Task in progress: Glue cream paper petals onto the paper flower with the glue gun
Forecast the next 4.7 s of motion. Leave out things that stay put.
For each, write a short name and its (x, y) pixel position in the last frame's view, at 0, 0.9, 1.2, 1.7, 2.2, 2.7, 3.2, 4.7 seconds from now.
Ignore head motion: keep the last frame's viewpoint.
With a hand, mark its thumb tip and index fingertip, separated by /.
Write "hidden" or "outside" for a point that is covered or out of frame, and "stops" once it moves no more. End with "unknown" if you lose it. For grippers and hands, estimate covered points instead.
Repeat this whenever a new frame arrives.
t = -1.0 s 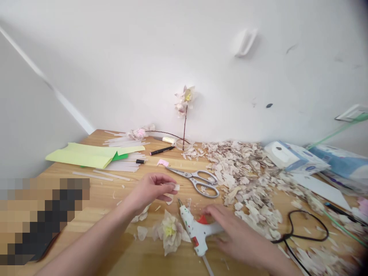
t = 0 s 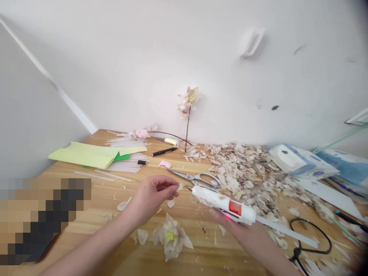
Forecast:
cream paper petal: (179, 186) (181, 191) (183, 193) (184, 193) (183, 193) (182, 192) (183, 192) (185, 195)
left hand: (179, 187)/(179, 186) (183, 192)/(181, 190) (185, 194)/(183, 191) stops

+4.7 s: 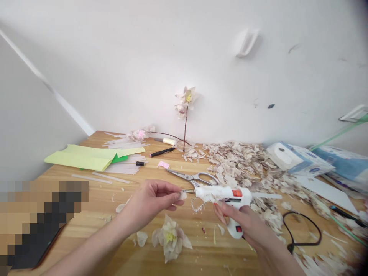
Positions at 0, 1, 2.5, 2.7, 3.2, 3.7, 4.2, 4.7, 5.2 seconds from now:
white hot glue gun: (225, 199) (207, 234) stops
cream paper flower head with yellow center: (170, 238) (170, 238) (242, 178) (243, 176) (230, 189) (224, 204) (225, 207) (224, 213) (220, 218)
cream paper petal: (183, 196) (168, 179) (174, 161) (187, 162) (189, 165) (192, 177) (196, 184) (198, 194) (202, 201)
left hand: (184, 194)/(183, 193) (169, 179)/(169, 176) (174, 160)/(171, 158) (188, 161)/(183, 157) (191, 162)/(183, 153) (195, 175)/(190, 158) (196, 182)/(194, 165) (195, 193)/(197, 173) (194, 199)/(199, 175)
right hand: (216, 201)/(228, 222) (228, 240)/(209, 224) (224, 178)/(233, 158) (222, 182)/(237, 159) (219, 187)/(230, 163) (220, 196)/(218, 173) (224, 197)/(217, 182) (228, 196)/(223, 189) (222, 201)/(219, 190)

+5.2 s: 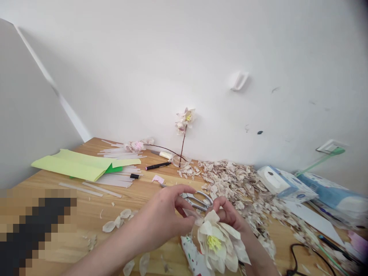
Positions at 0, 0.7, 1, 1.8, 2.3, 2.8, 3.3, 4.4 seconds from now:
cream paper flower head with yellow center: (219, 242) (217, 242) (213, 239) (207, 231) (204, 224) (203, 227) stops
left hand: (192, 219)/(196, 193) (196, 227)/(200, 196) (196, 221)/(197, 193) (196, 215)/(194, 189) (195, 214)/(191, 184) (194, 213)/(193, 185) (191, 216)/(192, 184) (189, 213)/(190, 179)
right hand: (219, 223)/(215, 211) (217, 225)/(215, 213) (213, 225)/(212, 214) (208, 223)/(212, 214) (206, 220)/(211, 210) (205, 221)/(210, 211) (203, 225)/(209, 213) (204, 221)/(210, 211)

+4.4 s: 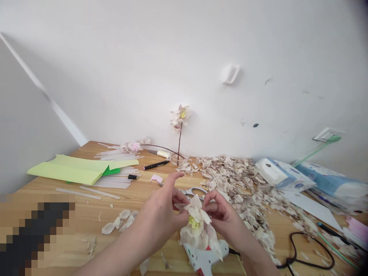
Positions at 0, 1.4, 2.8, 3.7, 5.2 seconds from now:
cream paper flower head with yellow center: (198, 224) (201, 227) (198, 208) (196, 228) (158, 271)
left hand: (186, 211)/(185, 177) (192, 215)/(186, 178) (183, 172)/(188, 176) (154, 165)/(154, 161) (152, 213)/(148, 213)
right hand: (200, 217)/(206, 207) (201, 220)/(206, 209) (200, 209)/(208, 202) (197, 225)/(207, 214) (176, 261)/(172, 259)

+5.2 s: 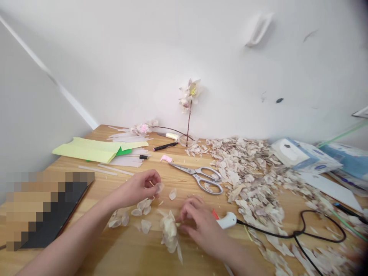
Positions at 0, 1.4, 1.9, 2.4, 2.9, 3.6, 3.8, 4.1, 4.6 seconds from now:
white hot glue gun: (219, 225) (243, 195) (221, 192) stops
cream paper petal: (159, 187) (182, 168) (182, 167) (181, 168) stops
left hand: (163, 187)/(159, 187) (186, 169)/(181, 170) (185, 165)/(181, 167) (185, 166)/(181, 168) (186, 168)/(182, 169) stops
right hand: (186, 226)/(183, 224) (226, 201)/(226, 199) (207, 200)/(213, 204) (208, 197)/(212, 203) (208, 198)/(210, 201) (208, 198)/(214, 203) (207, 198)/(211, 202) (208, 197)/(209, 198) (209, 197)/(208, 199)

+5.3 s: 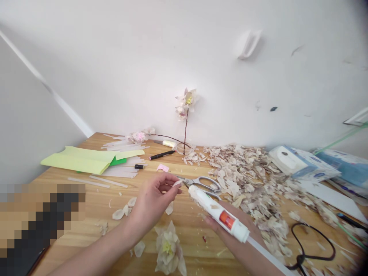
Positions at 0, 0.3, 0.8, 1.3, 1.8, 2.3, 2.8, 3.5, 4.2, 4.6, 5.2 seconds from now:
white hot glue gun: (219, 212) (217, 214) (217, 213) (216, 211) (210, 237) (213, 244) stops
cream paper flower head with yellow center: (168, 248) (168, 248) (168, 248) (168, 248) (168, 248) (168, 248) (188, 228) (209, 214) (212, 220) (207, 223) (210, 220)
cream paper petal: (178, 183) (178, 184) (178, 184) (178, 183) (171, 174) (168, 172) (167, 170) (171, 172) (182, 189) (186, 203) (186, 202)
left hand: (183, 183)/(181, 183) (183, 182)/(180, 183) (183, 184)/(181, 185) (183, 182)/(180, 183) (176, 173)/(172, 174) (172, 171)/(169, 171) (169, 167)/(165, 168) (173, 171)/(169, 171) (182, 188)/(180, 187) (183, 199)/(183, 201) (182, 197)/(181, 199)
right hand: (206, 212)/(209, 220) (206, 214)/(209, 222) (206, 213)/(207, 214) (207, 213)/(212, 219) (234, 249)/(215, 234) (191, 256)/(182, 237) (188, 231)/(199, 211) (204, 225)/(214, 199) (210, 211)/(216, 201) (205, 220)/(213, 201) (208, 211)/(217, 203)

